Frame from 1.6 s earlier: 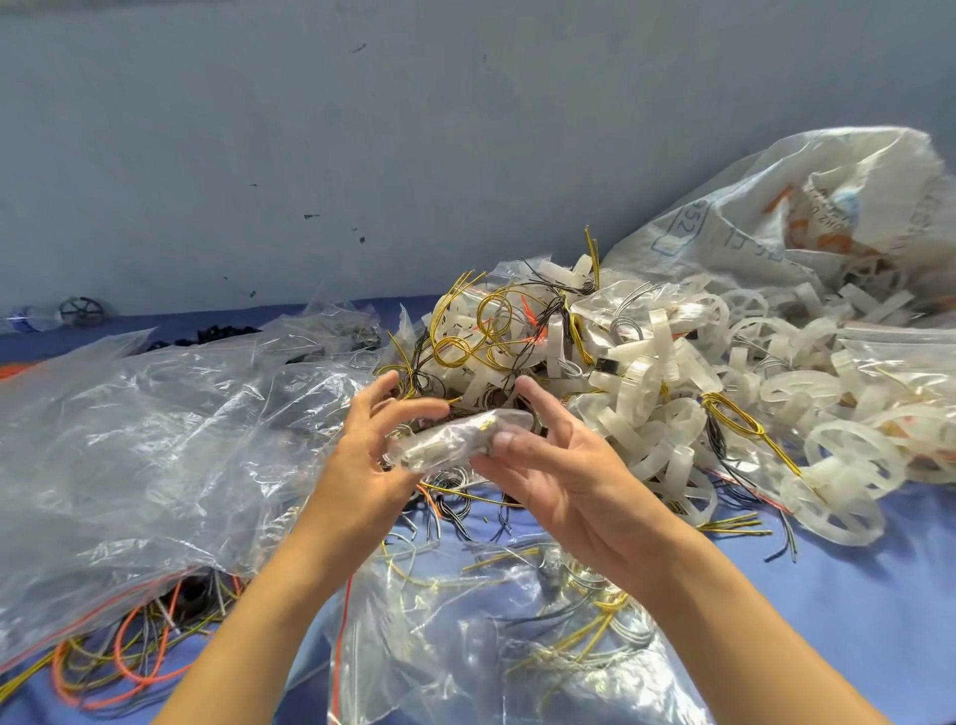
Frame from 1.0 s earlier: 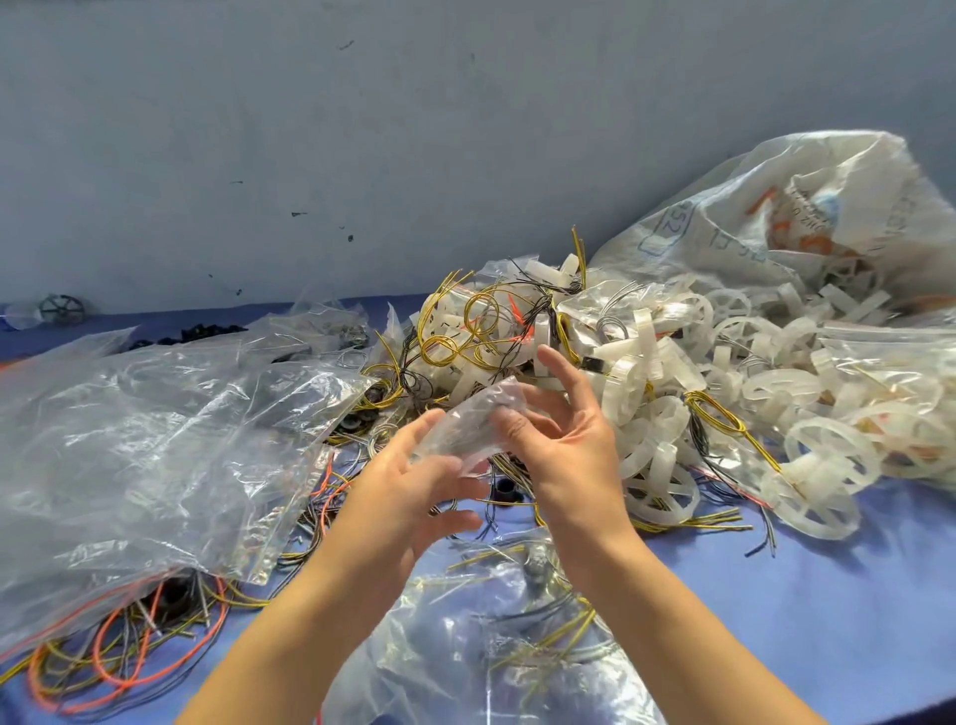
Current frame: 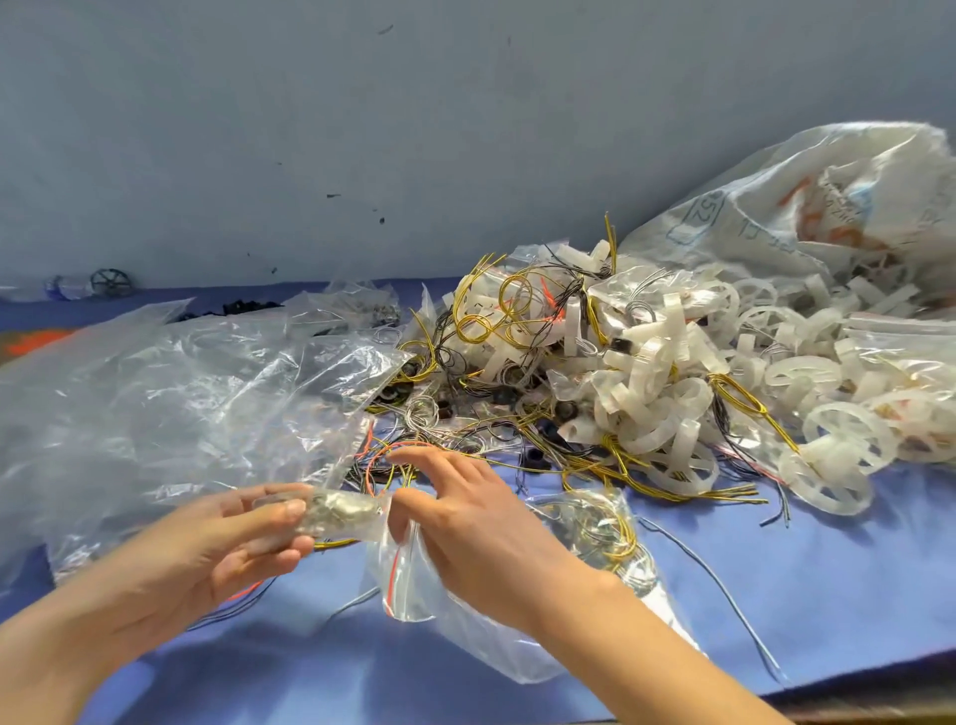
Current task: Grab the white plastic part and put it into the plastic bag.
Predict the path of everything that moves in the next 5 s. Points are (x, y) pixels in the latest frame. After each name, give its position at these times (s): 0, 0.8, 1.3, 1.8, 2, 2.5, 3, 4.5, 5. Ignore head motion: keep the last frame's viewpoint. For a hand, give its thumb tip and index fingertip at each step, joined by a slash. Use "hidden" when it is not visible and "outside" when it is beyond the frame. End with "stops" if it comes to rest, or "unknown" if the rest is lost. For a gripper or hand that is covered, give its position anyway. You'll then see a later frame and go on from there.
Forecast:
small clear plastic packet: (338, 516) (370, 503) hidden hidden hidden hidden hidden hidden hidden
clear zip bag with red seal: (515, 590) (515, 588) (517, 575) (507, 573) (521, 559) (507, 537) (492, 543) (492, 543) (519, 528)
white plastic spoked wheel: (680, 459) (680, 459) (680, 459) (680, 459) (680, 459) (677, 464) (674, 469) (381, 410) (367, 491)
left hand: (295, 520)/(317, 504) (365, 504)/(394, 499) unknown
right hand: (430, 524)/(395, 524) (434, 488)/(411, 483) (383, 533)/(361, 515) (479, 453)/(449, 422) (551, 428)/(535, 398) (647, 428)/(653, 396) (691, 444)/(672, 389) (468, 464)/(460, 399) (414, 507)/(366, 475)

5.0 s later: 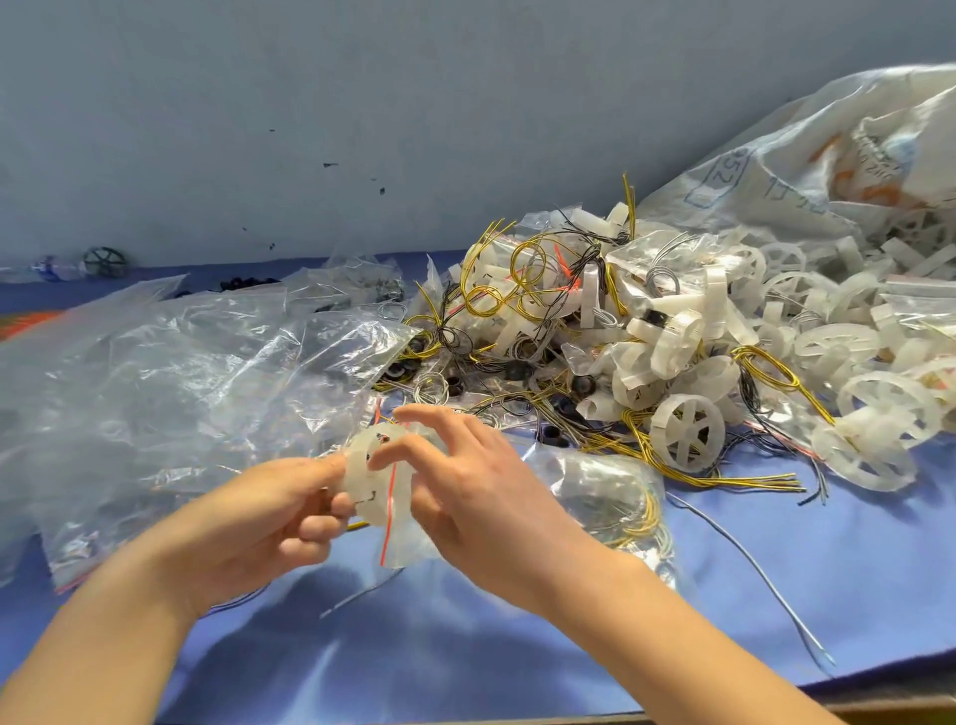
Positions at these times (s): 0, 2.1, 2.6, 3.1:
clear zip bag with red seal: (538, 508) (544, 474) (501, 481) (467, 486)
white plastic spoked wheel: (376, 472) hidden hidden (493, 478)
white plastic spoked wheel: (866, 454) (866, 454) (848, 451) (831, 447)
right hand: (427, 489)/(375, 456) (396, 457)/(376, 446) (813, 361)/(814, 322) (863, 416)/(839, 378)

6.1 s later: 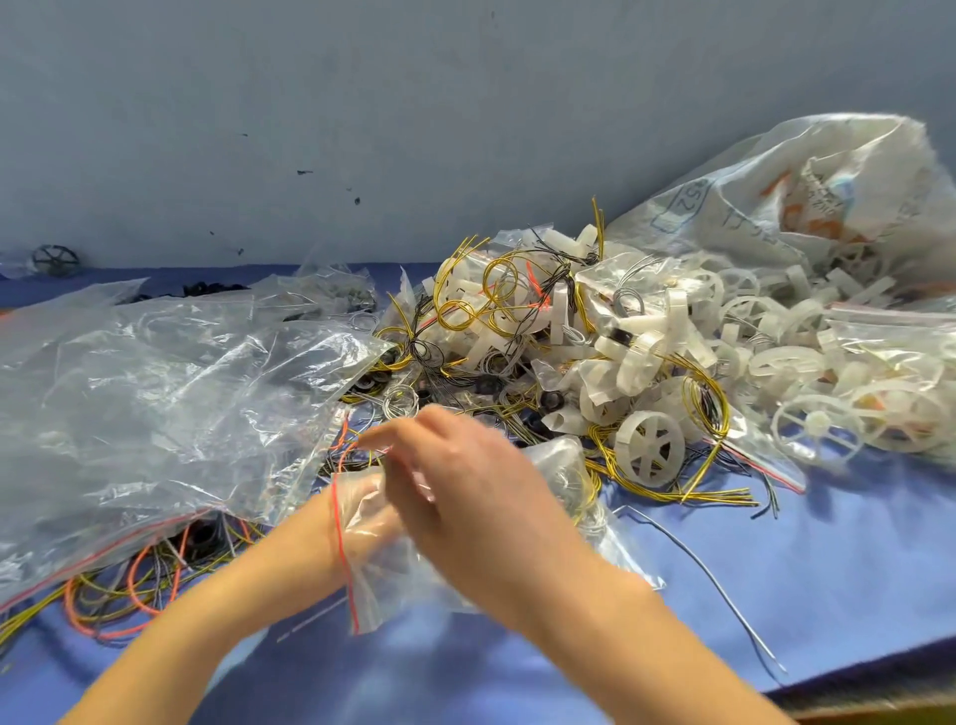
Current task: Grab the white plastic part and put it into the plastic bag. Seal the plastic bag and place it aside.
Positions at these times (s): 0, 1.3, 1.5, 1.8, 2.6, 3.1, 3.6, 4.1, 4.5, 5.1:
clear zip bag with red seal: (471, 538) (510, 387) (491, 353) (548, 404) (478, 388) (459, 455) (462, 462) (461, 467) (467, 459) (519, 436)
white plastic spoked wheel: hidden (476, 412) (447, 369) (547, 459) (445, 491) (415, 541) (414, 546) (414, 547) (418, 546) (493, 524)
white plastic spoked wheel: hidden (566, 424) (559, 392) (715, 413) (566, 407) (523, 484) (540, 475) (545, 480) (560, 482) (621, 474)
left hand: (408, 530)/(417, 509) (436, 254)/(439, 280) (473, 207)/(481, 211) (475, 231)/(476, 250) (346, 225)/(361, 239) (486, 271)/(487, 229) (513, 306)/(515, 309) (523, 306)/(521, 311) (501, 314)/(494, 319) (436, 304)/(449, 303)
right hand: (381, 463)/(351, 438) (588, 267)/(570, 271) (626, 265)/(619, 248) (636, 254)/(626, 244) (626, 248)/(601, 212) (549, 319)/(557, 264) (548, 314)/(525, 290) (528, 324)/(516, 302) (567, 310)/(546, 306) (649, 281)/(593, 279)

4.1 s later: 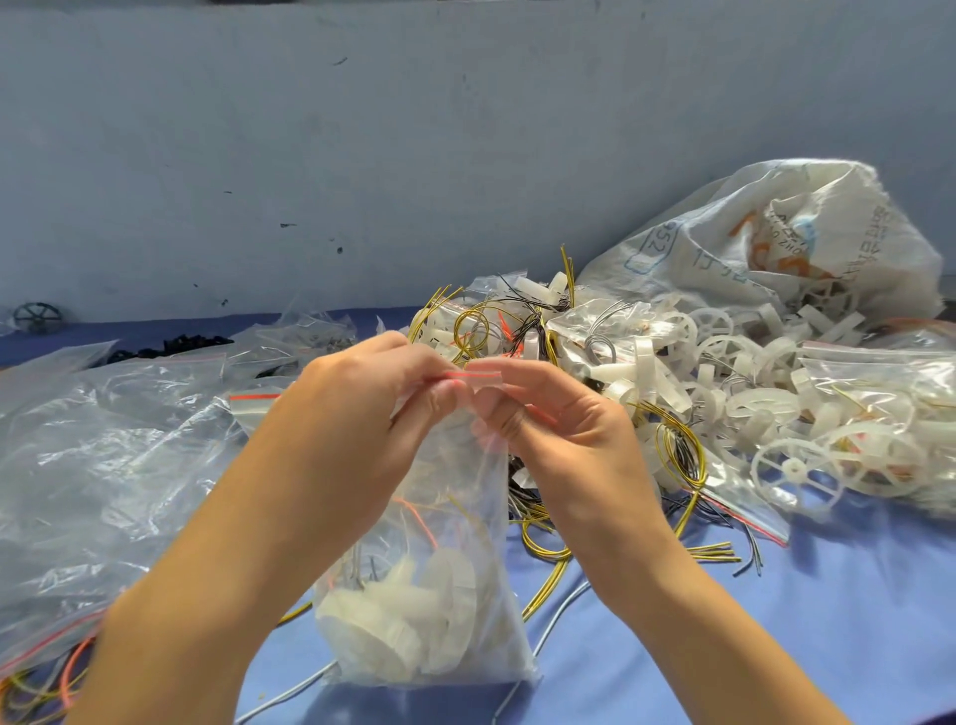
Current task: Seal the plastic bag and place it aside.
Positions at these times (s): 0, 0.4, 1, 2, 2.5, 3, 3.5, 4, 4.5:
clear zip bag with red seal: (426, 535) (440, 527) (493, 502) (495, 526) (492, 530) (473, 530) (472, 534) (460, 509) (476, 512)
white plastic spoked wheel: (369, 632) (376, 632) (458, 602) (474, 600) (473, 602) (464, 605) (463, 606) (426, 599) (422, 598)
white plastic spoked wheel: (448, 607) (456, 608) (530, 585) (542, 606) (541, 604) (539, 596) (537, 588) (500, 576) (492, 576)
left hand: (466, 380)/(470, 381) (446, 388)/(443, 390) (379, 379)/(398, 374) (455, 388)/(473, 365) (458, 377)/(481, 364) (405, 360)/(411, 375) (462, 393)/(472, 380) (367, 363)/(382, 366) (490, 407)/(479, 336)
right hand: (473, 397)/(462, 374) (510, 384)/(492, 378) (595, 348)/(544, 344) (458, 381)/(462, 376) (464, 381)/(465, 379) (483, 397)/(492, 410) (477, 378)/(491, 403) (534, 371)/(538, 378) (504, 372)/(491, 363)

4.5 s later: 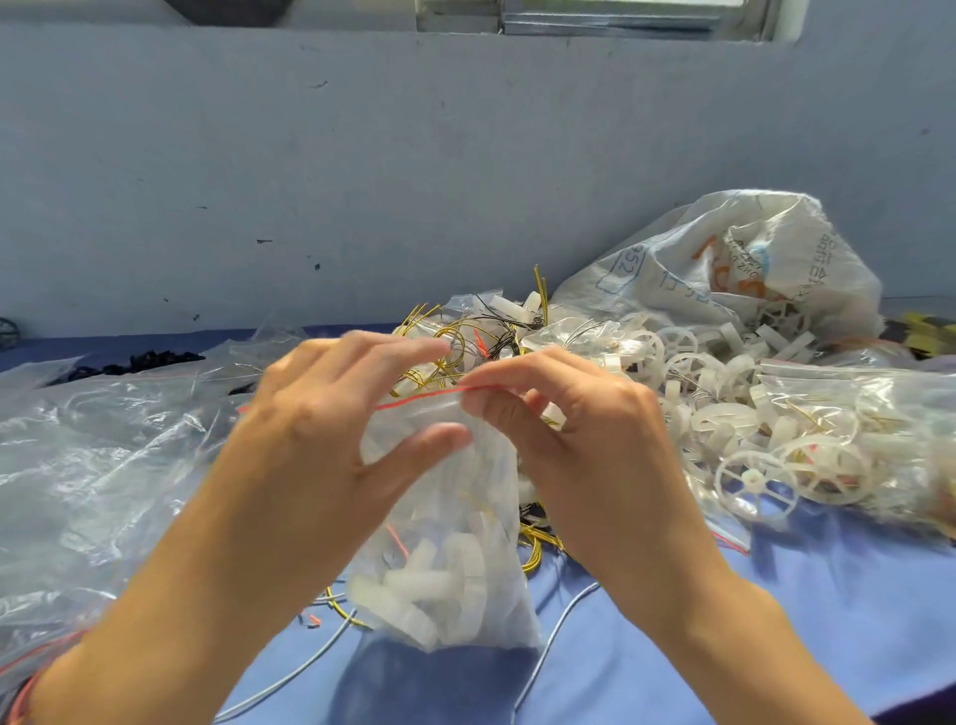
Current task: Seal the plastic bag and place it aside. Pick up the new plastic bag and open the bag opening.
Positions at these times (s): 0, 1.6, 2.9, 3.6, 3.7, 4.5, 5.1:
clear zip bag with red seal: (444, 520) (585, 383) (869, 420) (797, 385) stops
white plastic spoked wheel: (394, 610) (479, 496) hidden hidden hidden hidden hidden
white plastic spoked wheel: (463, 586) (563, 524) hidden hidden hidden hidden hidden
clear empty plastic bag: hidden hidden hidden (201, 467) (214, 453) (365, 543) (498, 629)
left hand: (461, 422)/(451, 354) (479, 199)/(475, 203) (871, 348)/(882, 341) (205, 433)/(212, 428) (201, 495)/(205, 449) (501, 582)/(491, 571) (466, 521)/(455, 536)
right hand: (475, 389)/(463, 381) (780, 235)/(771, 231) (916, 332)/(913, 318) (343, 395)/(347, 378) (323, 409)/(328, 391) (450, 512)/(432, 512) (513, 497)/(509, 476)

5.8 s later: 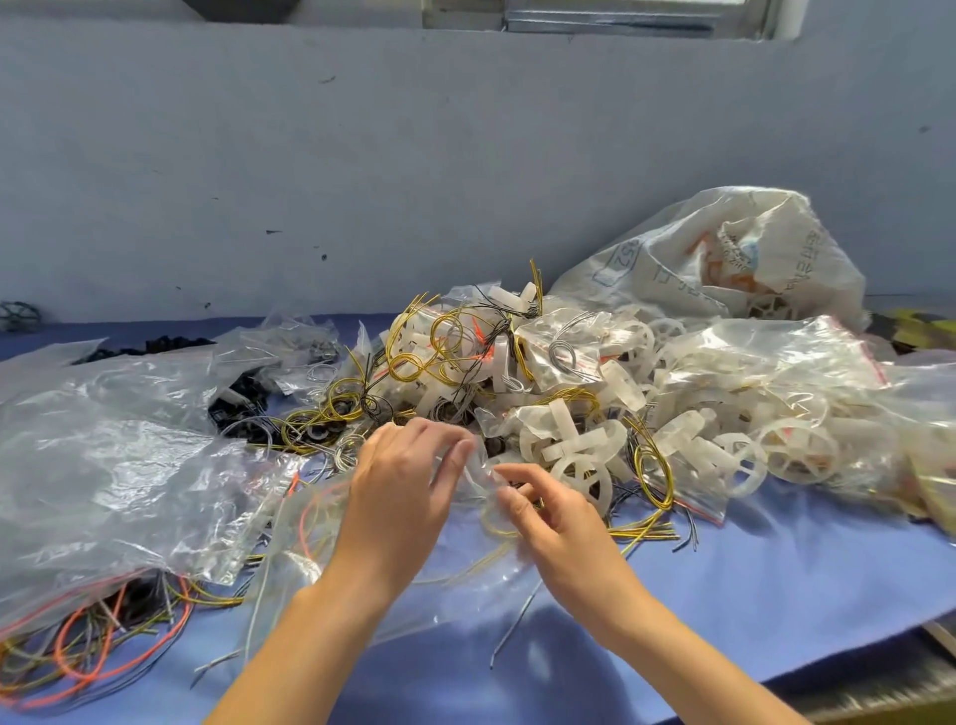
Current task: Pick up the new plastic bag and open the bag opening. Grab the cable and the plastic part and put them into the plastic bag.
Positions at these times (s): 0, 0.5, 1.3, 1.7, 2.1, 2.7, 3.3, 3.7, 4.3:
clear empty plastic bag: (418, 553) (454, 549) (420, 598) (416, 606) (446, 612) (446, 612) (446, 612) (446, 612) (465, 634)
white plastic spoked wheel: (581, 483) (581, 483) (581, 483) (581, 483) (581, 483) (581, 487) (533, 434) (374, 453) (266, 489)
left hand: (465, 443)/(468, 443) (493, 392)/(493, 408) (465, 561)/(463, 505) (384, 540)/(385, 495) (348, 495)/(350, 471) (435, 473)/(440, 449) (433, 436)/(450, 422) (334, 432)/(365, 444) (262, 505)/(255, 505)
right hand: (498, 488)/(485, 477) (521, 526)/(528, 570) (473, 554)/(477, 499) (470, 562)/(482, 504) (516, 567)/(511, 511) (548, 510)/(591, 487) (513, 462)/(552, 438) (372, 487)/(401, 425) (356, 571)/(346, 580)

